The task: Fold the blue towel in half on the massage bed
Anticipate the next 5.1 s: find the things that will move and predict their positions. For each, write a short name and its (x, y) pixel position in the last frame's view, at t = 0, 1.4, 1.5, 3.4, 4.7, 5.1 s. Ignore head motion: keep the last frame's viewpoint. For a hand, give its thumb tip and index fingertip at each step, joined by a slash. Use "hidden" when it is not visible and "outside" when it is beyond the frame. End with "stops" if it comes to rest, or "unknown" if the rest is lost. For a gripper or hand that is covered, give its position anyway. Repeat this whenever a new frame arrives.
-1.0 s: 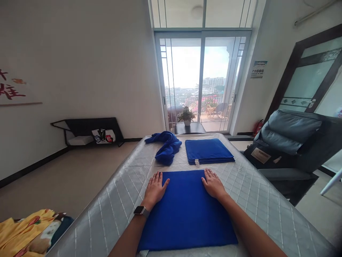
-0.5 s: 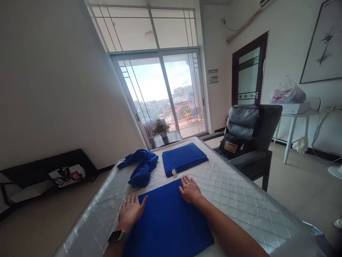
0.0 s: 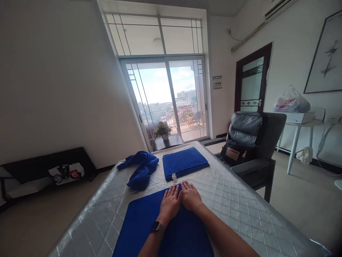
flat blue towel: (160, 227) (160, 227) (160, 227) (163, 233) (159, 232) (149, 220)
left hand: (179, 196)/(180, 187) (139, 206)/(133, 200) (139, 206)/(133, 200) (131, 193)/(131, 201) (129, 200)/(129, 201) (118, 193)/(119, 193)
right hand: (181, 193)/(181, 183) (183, 190)/(186, 181) (183, 190)/(185, 181) (185, 177)/(187, 179) (177, 179)/(182, 177) (175, 169)/(179, 167)

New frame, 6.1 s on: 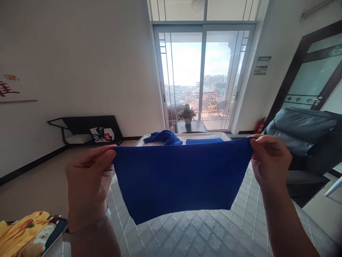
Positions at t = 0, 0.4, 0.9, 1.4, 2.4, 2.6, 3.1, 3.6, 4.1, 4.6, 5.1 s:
flat blue towel: (182, 178) (190, 210) (187, 208) (189, 207) (189, 210) stops
left hand: (118, 150)/(113, 145) (165, 171)/(161, 170) (162, 172)/(159, 172) (170, 171)/(172, 169) (170, 178)/(164, 170) (171, 178)/(164, 170) (218, 177)/(214, 169) (186, 177)/(179, 169) (172, 178)/(163, 172) (172, 179)/(163, 172) (167, 177)/(160, 171)
right hand: (249, 141)/(255, 142) (214, 168)/(212, 169) (212, 168)/(209, 168) (213, 168)/(210, 168) (202, 176)/(204, 168) (204, 177)/(206, 168) (205, 183)/(204, 170) (205, 177)/(206, 168) (205, 177)/(207, 168) (207, 182)/(208, 172) (207, 189)/(210, 178)

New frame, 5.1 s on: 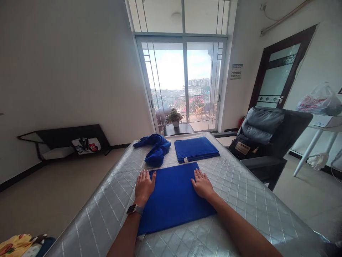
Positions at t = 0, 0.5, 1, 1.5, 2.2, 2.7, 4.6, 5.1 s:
left hand: (158, 174)/(151, 171) (197, 181)/(195, 173) (159, 200)/(154, 189) (159, 202)/(154, 190) (205, 206)/(205, 191) (162, 217)/(155, 201) (193, 189)/(188, 179) unknown
right hand: (192, 179)/(195, 171) (195, 181)/(195, 172) (193, 180)/(195, 171) (194, 192)/(197, 182) (200, 206)/(200, 191) (198, 205)/(200, 191) (196, 189)/(196, 179) (194, 189)/(197, 178)

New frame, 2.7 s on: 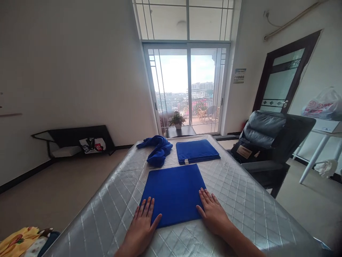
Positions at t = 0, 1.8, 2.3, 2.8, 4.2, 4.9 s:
left hand: (162, 214)/(155, 199) (192, 189)/(188, 179) unknown
right hand: (196, 204)/(199, 191) (195, 189)/(196, 179) (193, 189)/(196, 179) (191, 178)/(195, 170) (192, 178)/(195, 170) (191, 172)/(193, 166)

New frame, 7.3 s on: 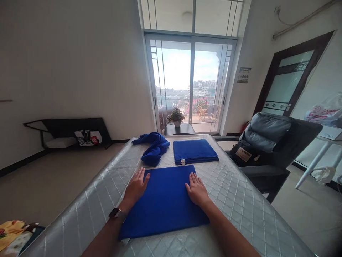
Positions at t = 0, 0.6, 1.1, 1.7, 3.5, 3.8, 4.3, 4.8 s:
left hand: (151, 177)/(146, 170) (177, 187)/(173, 177) (150, 194)/(142, 185) (183, 211)/(181, 192) (162, 238)/(172, 220) (199, 222)/(201, 201) (152, 238)/(153, 214) (150, 244)/(150, 219)
right hand: (186, 183)/(190, 175) (186, 184)/(190, 175) (188, 185)/(189, 175) (192, 219)/(195, 202) (193, 222)/(197, 204) (194, 223)/(196, 204) (193, 223)/(196, 204) (188, 211)/(194, 194)

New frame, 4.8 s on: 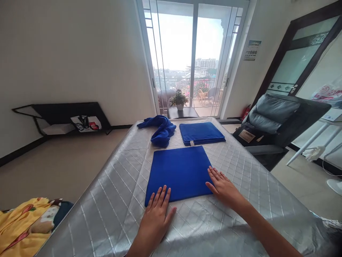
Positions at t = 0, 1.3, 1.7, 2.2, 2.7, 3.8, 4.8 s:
left hand: (174, 207)/(171, 189) (179, 174)/(174, 164) (168, 175)/(161, 165) (164, 176)/(158, 165) (195, 172)/(192, 161) (166, 164)/(158, 157) (175, 160)/(171, 153)
right hand: (205, 183)/(207, 170) (202, 172)/(202, 163) (201, 172)/(202, 163) (198, 162)/(200, 154) (199, 162)/(200, 155) (197, 159)/(199, 152) (196, 152)/(198, 146)

